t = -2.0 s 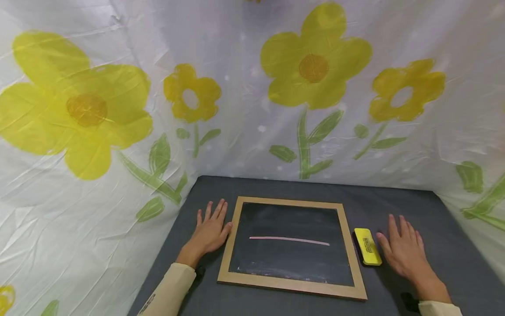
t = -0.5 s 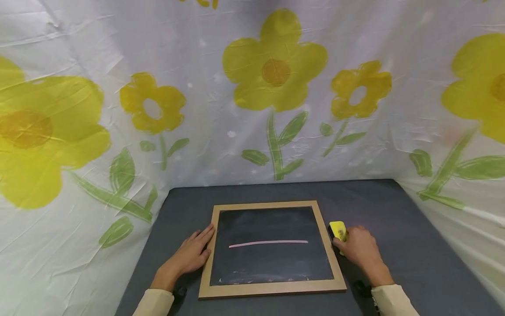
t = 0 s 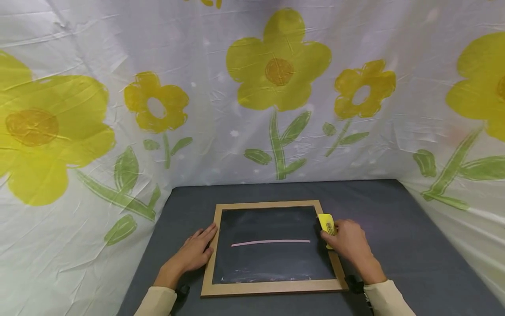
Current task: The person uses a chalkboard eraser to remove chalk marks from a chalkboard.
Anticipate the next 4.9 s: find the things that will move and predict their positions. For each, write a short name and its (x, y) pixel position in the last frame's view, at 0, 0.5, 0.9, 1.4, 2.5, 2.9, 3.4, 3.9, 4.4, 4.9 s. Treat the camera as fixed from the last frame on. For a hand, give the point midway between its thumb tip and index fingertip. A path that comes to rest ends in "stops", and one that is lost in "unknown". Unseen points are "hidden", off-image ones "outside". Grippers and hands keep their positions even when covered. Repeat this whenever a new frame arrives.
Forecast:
yellow chalkboard eraser: (328, 231) (315, 236) (314, 236) (313, 236) (296, 237) (290, 237) (280, 238) (271, 239) (264, 239) (254, 241)
right hand: (323, 234) (310, 238) (310, 240) (309, 239) (291, 239) (285, 239) (274, 239) (265, 239) (258, 240) (248, 240)

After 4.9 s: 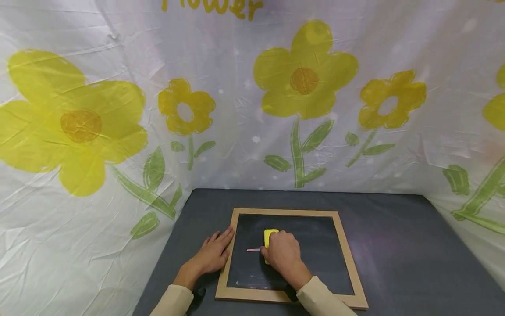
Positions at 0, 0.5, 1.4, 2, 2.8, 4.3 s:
yellow chalkboard eraser: (271, 246) (262, 246) (252, 246) (251, 246) (261, 246) (307, 247)
right hand: (264, 245) (255, 247) (244, 245) (243, 244) (254, 245) (302, 246)

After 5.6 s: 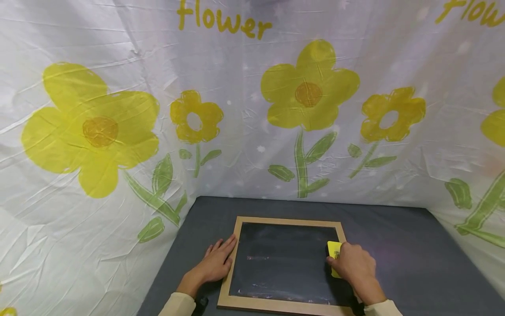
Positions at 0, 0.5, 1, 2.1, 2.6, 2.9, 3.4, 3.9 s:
yellow chalkboard eraser: (336, 258) (335, 258) (329, 257) (297, 255) (286, 255) (277, 254) (267, 255) (261, 255)
right hand: (330, 259) (328, 258) (322, 257) (291, 254) (278, 253) (270, 253) (259, 253) (253, 252)

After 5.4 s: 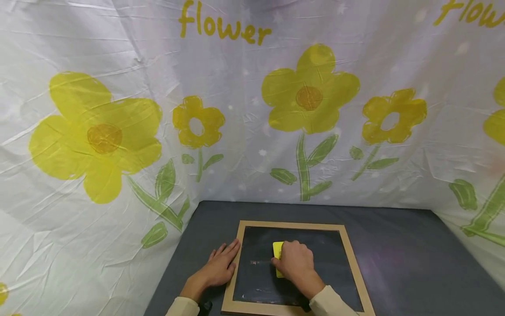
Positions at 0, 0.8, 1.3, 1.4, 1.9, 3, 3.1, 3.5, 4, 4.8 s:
yellow chalkboard eraser: (281, 259) (301, 260) (317, 261) (320, 261) (334, 262) (341, 264) (341, 264) (330, 263) (315, 261) (298, 260)
right hand: (274, 258) (295, 258) (310, 259) (314, 260) (327, 261) (335, 263) (334, 263) (323, 261) (308, 259) (290, 258)

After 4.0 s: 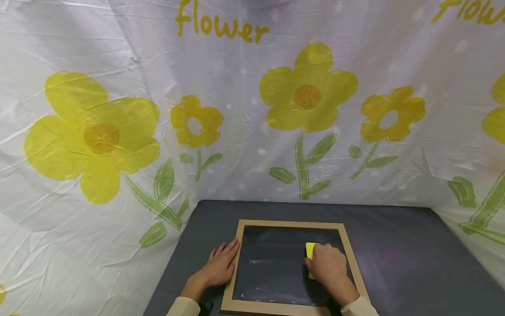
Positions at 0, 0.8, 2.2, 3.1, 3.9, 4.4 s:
yellow chalkboard eraser: (314, 260) (297, 259) (265, 255) (257, 267) (291, 240) (353, 233)
right hand: (307, 257) (289, 257) (259, 258) (251, 266) (286, 243) (345, 228)

